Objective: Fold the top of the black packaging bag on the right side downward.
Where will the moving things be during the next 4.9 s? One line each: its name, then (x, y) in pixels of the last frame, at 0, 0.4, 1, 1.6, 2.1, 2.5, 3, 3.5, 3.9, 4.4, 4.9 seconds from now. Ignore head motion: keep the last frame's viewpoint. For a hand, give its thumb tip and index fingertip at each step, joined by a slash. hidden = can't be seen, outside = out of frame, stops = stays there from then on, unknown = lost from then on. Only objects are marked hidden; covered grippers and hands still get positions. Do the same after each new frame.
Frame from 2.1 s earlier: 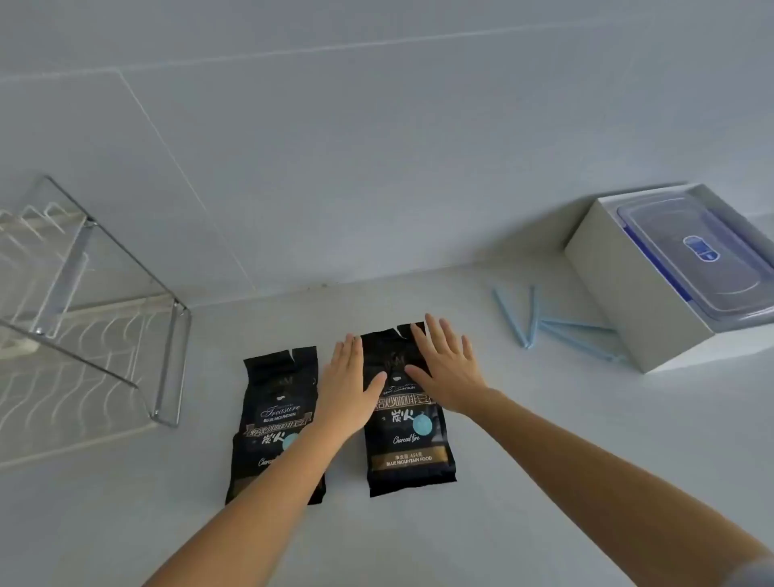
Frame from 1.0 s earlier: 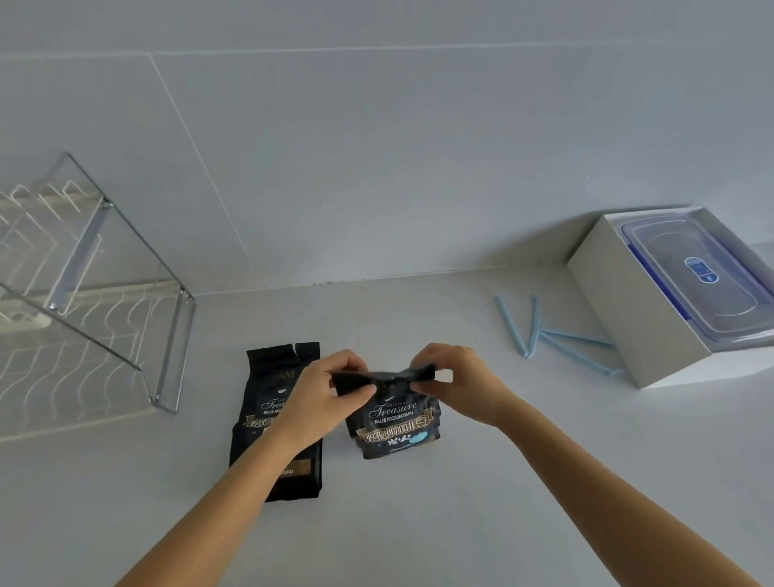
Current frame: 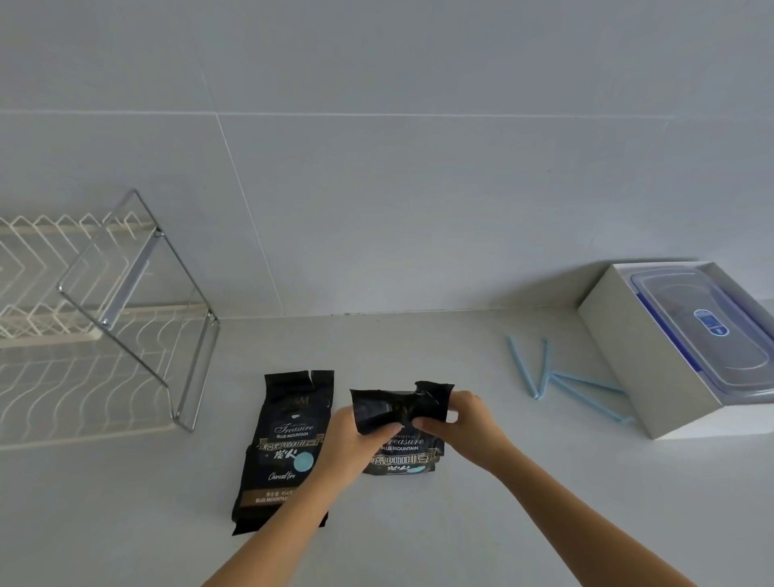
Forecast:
black coffee bag: (403, 431) (401, 430) (400, 441) (401, 441) (400, 431) (401, 428) (402, 437) (402, 437) (401, 447) (402, 457) (402, 462)
left hand: (399, 424)/(396, 416) (400, 424)/(397, 413) (397, 425)/(394, 415) (395, 415)/(391, 410) (370, 409)/(351, 407) (379, 408)/(379, 387) (384, 419)/(379, 399) (389, 420)/(394, 395) (382, 417)/(388, 408) (377, 418)/(381, 421) (379, 418)/(376, 421)
right hand: (416, 420)/(411, 401) (413, 422)/(415, 424) (407, 427)/(414, 426) (405, 415)/(408, 407) (428, 402)/(444, 406) (433, 411)/(423, 387) (427, 419)/(422, 396) (432, 418)/(425, 392) (432, 419)/(424, 409) (433, 419)/(428, 423) (432, 417)/(420, 422)

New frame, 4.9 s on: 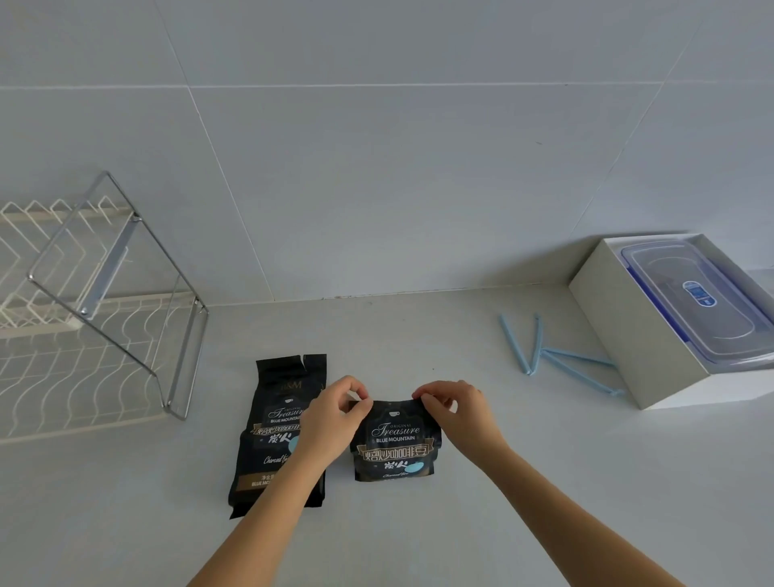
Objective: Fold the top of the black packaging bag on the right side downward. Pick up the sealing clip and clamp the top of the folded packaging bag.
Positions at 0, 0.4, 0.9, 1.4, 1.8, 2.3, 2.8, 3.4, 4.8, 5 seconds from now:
black coffee bag: (395, 441) (398, 444) (396, 445) (397, 439) (397, 431) (397, 426) (398, 424) (397, 433) stops
light blue sealing clip: (525, 347) (525, 347) (525, 347) (525, 347) (525, 347) (525, 347) (513, 352) (404, 409) (437, 408) (407, 413)
left hand: (372, 399)/(369, 402) (381, 420)/(378, 406) (378, 418)/(377, 415) (405, 396)/(402, 396) (406, 395)/(404, 385) (404, 396)/(405, 387) (403, 389)/(405, 381) (404, 396)/(408, 391) (401, 393)/(397, 390) (403, 390)/(398, 388)
right hand: (425, 396)/(413, 401) (418, 414)/(415, 405) (418, 411)/(419, 413) (417, 400)/(415, 400) (424, 387)/(418, 381) (515, 361)/(528, 349) (517, 379)/(521, 381) (446, 405)/(442, 401) (475, 398)/(467, 392) (451, 400)/(443, 395)

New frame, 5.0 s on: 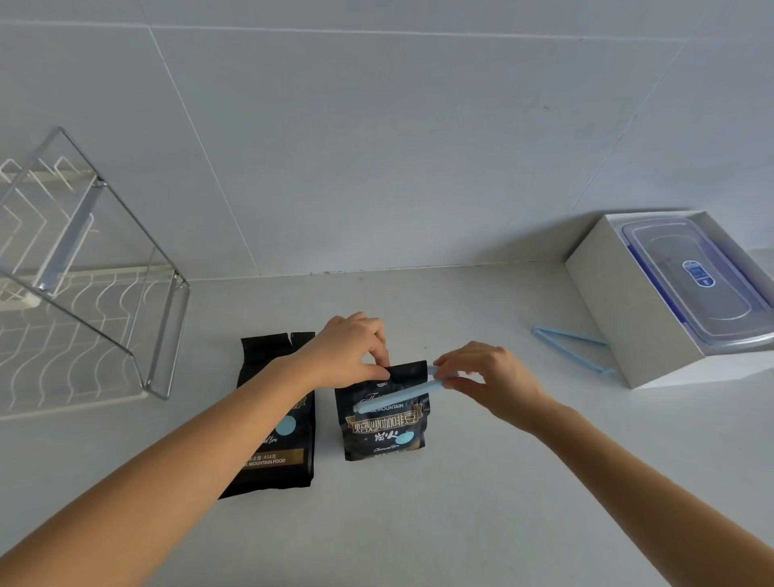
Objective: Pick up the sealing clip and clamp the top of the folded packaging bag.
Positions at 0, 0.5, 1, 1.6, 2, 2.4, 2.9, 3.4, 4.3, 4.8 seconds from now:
light blue sealing clip: (398, 395) (378, 397) (383, 405) (381, 399) (376, 394) (373, 396) (348, 404) (340, 400) (329, 401) (370, 399)
left hand: (394, 371)/(389, 369) (392, 375)/(386, 376) (392, 375)/(390, 377) (392, 375)/(394, 375) (346, 404)/(350, 382) (342, 400)/(343, 392) (344, 406)/(344, 402) (325, 404)/(329, 385) (335, 401)/(332, 394) (324, 400)/(323, 407)
right hand: (443, 382)/(435, 377) (413, 385)/(420, 350) (416, 392)/(410, 352) (406, 392)/(398, 374) (404, 387)/(399, 373) (405, 389)/(400, 374) (327, 406)/(331, 386) (339, 401)/(336, 383) (321, 400)/(331, 389) (323, 395)/(331, 387)

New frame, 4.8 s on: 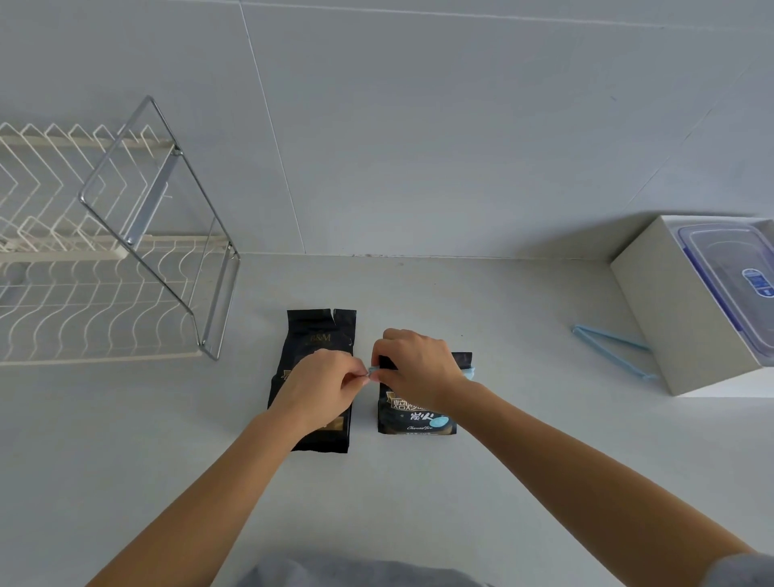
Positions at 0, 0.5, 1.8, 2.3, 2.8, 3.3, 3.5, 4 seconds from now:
light blue sealing clip: (417, 373) (398, 373) (421, 376) (418, 376) (425, 380) (426, 377) (414, 378) (412, 377)
left hand: (369, 372)/(366, 379) (371, 375)/(371, 371) (391, 371)/(387, 366) (472, 363)/(465, 361) (466, 367)/(459, 369) (435, 361)/(449, 349) (408, 372)/(414, 356) (408, 362)/(407, 360)
right hand: (368, 367)/(375, 361) (370, 378)/(373, 361) (416, 354)/(411, 343) (468, 375)/(469, 368) (461, 370)/(463, 367) (457, 364)/(451, 350) (424, 364)/(419, 351) (418, 358)/(419, 360)

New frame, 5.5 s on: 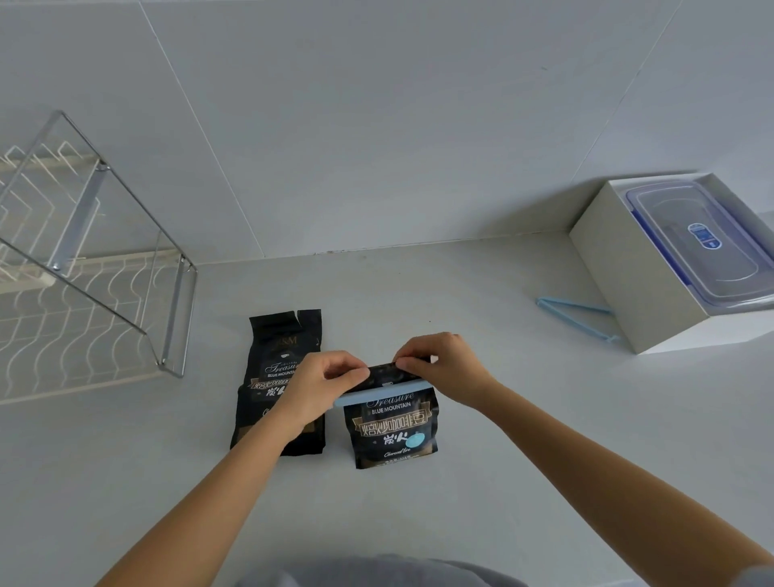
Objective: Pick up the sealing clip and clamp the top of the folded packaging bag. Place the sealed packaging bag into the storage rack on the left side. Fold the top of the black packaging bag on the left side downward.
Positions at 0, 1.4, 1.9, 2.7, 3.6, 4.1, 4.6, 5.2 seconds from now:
black coffee bag: (392, 419) (283, 309) outside outside outside outside stops
light blue sealing clip: (383, 392) (273, 257) outside outside outside outside stops
left hand: (368, 372)/(373, 371) (196, 329)/(189, 297) outside outside outside (142, 321)/(131, 286) (265, 366)/(254, 352) (263, 347)/(267, 349)
right hand: (399, 359)/(395, 364) (254, 322)/(269, 301) outside outside outside (242, 314)/(238, 278) (314, 365)/(314, 344) (306, 340)/(306, 343)

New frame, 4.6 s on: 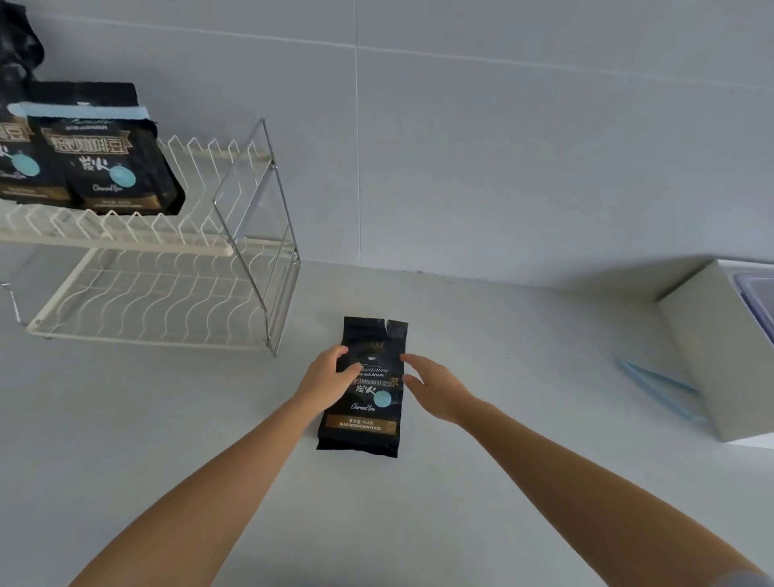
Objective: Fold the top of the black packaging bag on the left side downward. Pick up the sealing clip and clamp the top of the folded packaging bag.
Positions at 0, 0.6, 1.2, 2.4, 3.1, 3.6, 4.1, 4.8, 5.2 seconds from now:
black coffee bag: (366, 386) (370, 390) (413, 362) (423, 367) (427, 391) (425, 389) (421, 385) (473, 397) (472, 401)
left hand: (361, 363)/(348, 349) (358, 346)/(360, 349) (387, 345)/(392, 341) (408, 366)/(384, 326) (412, 373)/(409, 375) (405, 363)/(406, 362) (406, 370)/(406, 359) (465, 369)/(467, 368) (459, 376)/(464, 369)
right hand: (404, 373)/(403, 354) (401, 348)/(397, 351) (447, 349)/(445, 356) (450, 389)/(452, 345) (459, 376)/(453, 373) (453, 364)/(444, 362) (453, 363)/(449, 361) (512, 382)/(507, 382) (619, 382)/(634, 359)

